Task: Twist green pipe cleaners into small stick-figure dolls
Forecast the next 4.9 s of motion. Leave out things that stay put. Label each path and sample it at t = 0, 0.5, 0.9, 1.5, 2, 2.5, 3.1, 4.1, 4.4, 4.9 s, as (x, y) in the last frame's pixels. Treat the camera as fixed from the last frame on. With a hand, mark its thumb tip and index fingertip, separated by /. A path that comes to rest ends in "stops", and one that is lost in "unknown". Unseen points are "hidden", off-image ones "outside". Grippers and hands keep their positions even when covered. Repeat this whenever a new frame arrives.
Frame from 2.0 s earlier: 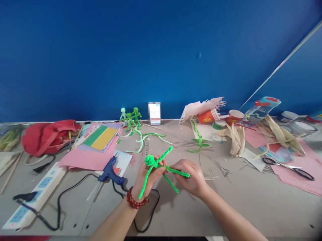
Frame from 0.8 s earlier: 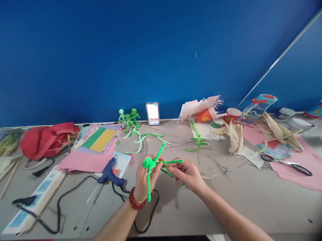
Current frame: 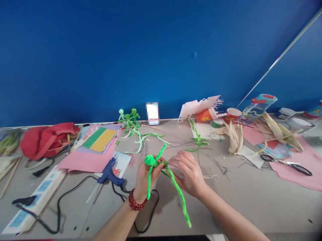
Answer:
green pipe cleaner stick-figure doll: (156, 163) (159, 166) (157, 163) (159, 170) (160, 166) (159, 166) (158, 163) (153, 163) (152, 164) (154, 161)
left hand: (164, 163)/(160, 164) (166, 168)/(162, 168) (165, 163)/(161, 164) (166, 171)/(162, 173) (168, 169)/(165, 166) (170, 168)/(169, 168) (167, 165)/(166, 164) (162, 165)/(161, 163) (163, 164)/(162, 164) (162, 161)/(162, 162)
right hand: (170, 171)/(166, 165) (173, 165)/(175, 171) (170, 170)/(169, 169) (171, 167)/(175, 169) (171, 165)/(175, 169) (171, 165)/(175, 169) (184, 164)/(179, 163) (172, 168)/(169, 170) (170, 170)/(167, 170) (175, 166)/(172, 160)

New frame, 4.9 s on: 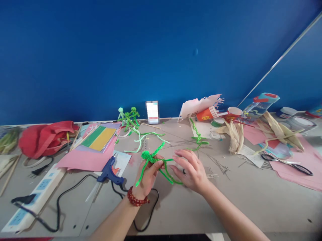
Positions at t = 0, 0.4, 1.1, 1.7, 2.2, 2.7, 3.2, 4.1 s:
green pipe cleaner stick-figure doll: (154, 160) (155, 161) (159, 168) (161, 171) (156, 169) (152, 164) (152, 164) (156, 167)
right hand: (175, 165)/(172, 160) (171, 170)/(167, 168) (173, 167)/(170, 166) (174, 167)/(177, 168) (173, 169)/(177, 171) (171, 167)/(173, 173) (172, 173)/(170, 172) (172, 165)/(172, 169)

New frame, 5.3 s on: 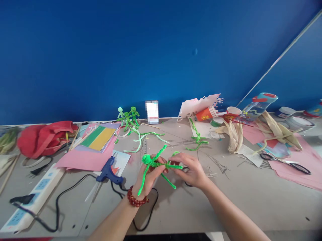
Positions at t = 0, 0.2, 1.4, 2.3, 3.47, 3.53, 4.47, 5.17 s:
right hand: (173, 168)/(168, 161) (171, 169)/(168, 163) (170, 167)/(173, 172) (173, 170)/(166, 169) (172, 171)/(168, 169) (172, 171)/(167, 169) (171, 165)/(174, 169) (178, 159)/(178, 163)

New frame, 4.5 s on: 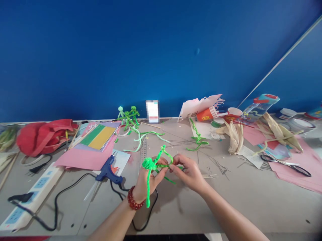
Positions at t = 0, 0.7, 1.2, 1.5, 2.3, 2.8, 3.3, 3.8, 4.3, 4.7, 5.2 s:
green pipe cleaner stick-figure doll: (155, 166) (153, 162) (156, 163) (154, 163) (150, 169) (151, 159) (152, 161) (153, 166) (156, 172) (154, 162) (154, 163)
right hand: (171, 165)/(174, 170) (179, 159)/(178, 163) (175, 168)/(171, 166) (175, 170)/(170, 170) (167, 172)/(170, 173) (175, 168)/(167, 165) (173, 169)/(169, 166) (173, 166)/(173, 168) (170, 165)/(173, 169) (175, 165)/(175, 163) (174, 164)/(174, 165)

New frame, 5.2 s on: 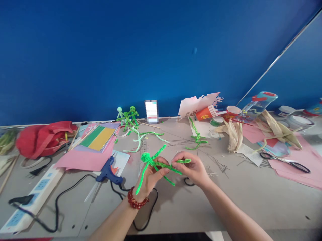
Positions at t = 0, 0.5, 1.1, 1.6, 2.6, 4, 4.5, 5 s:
green pipe cleaner stick-figure doll: (153, 163) (151, 165) (146, 164) (144, 162) (150, 170) (148, 165) stops
left hand: (168, 168)/(167, 167) (166, 172)/(166, 173) (162, 164)/(160, 166) (160, 161)/(157, 162) (166, 171)/(165, 172) (163, 163)/(163, 163) stops
right hand: (173, 163)/(173, 164) (170, 166)/(172, 167) (166, 171)/(171, 173) (169, 167)/(169, 170) (171, 166)/(175, 169) (169, 165)/(170, 166) (169, 166)/(168, 164) (169, 169)/(170, 168)

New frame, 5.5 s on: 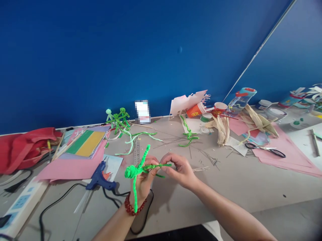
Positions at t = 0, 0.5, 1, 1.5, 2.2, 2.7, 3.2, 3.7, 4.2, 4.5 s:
green pipe cleaner stick-figure doll: (141, 169) (139, 164) (140, 162) (140, 163) (145, 174) (142, 164) (141, 166) (138, 169) (137, 170) (139, 163)
right hand: (163, 167)/(163, 168) (165, 166)/(161, 161) (164, 169)/(160, 166) (164, 171)/(160, 167) (163, 164)/(169, 167) (168, 161)/(163, 157) (167, 164)/(163, 165) (163, 167)/(163, 169) (160, 170)/(163, 171) (166, 165)/(162, 160)

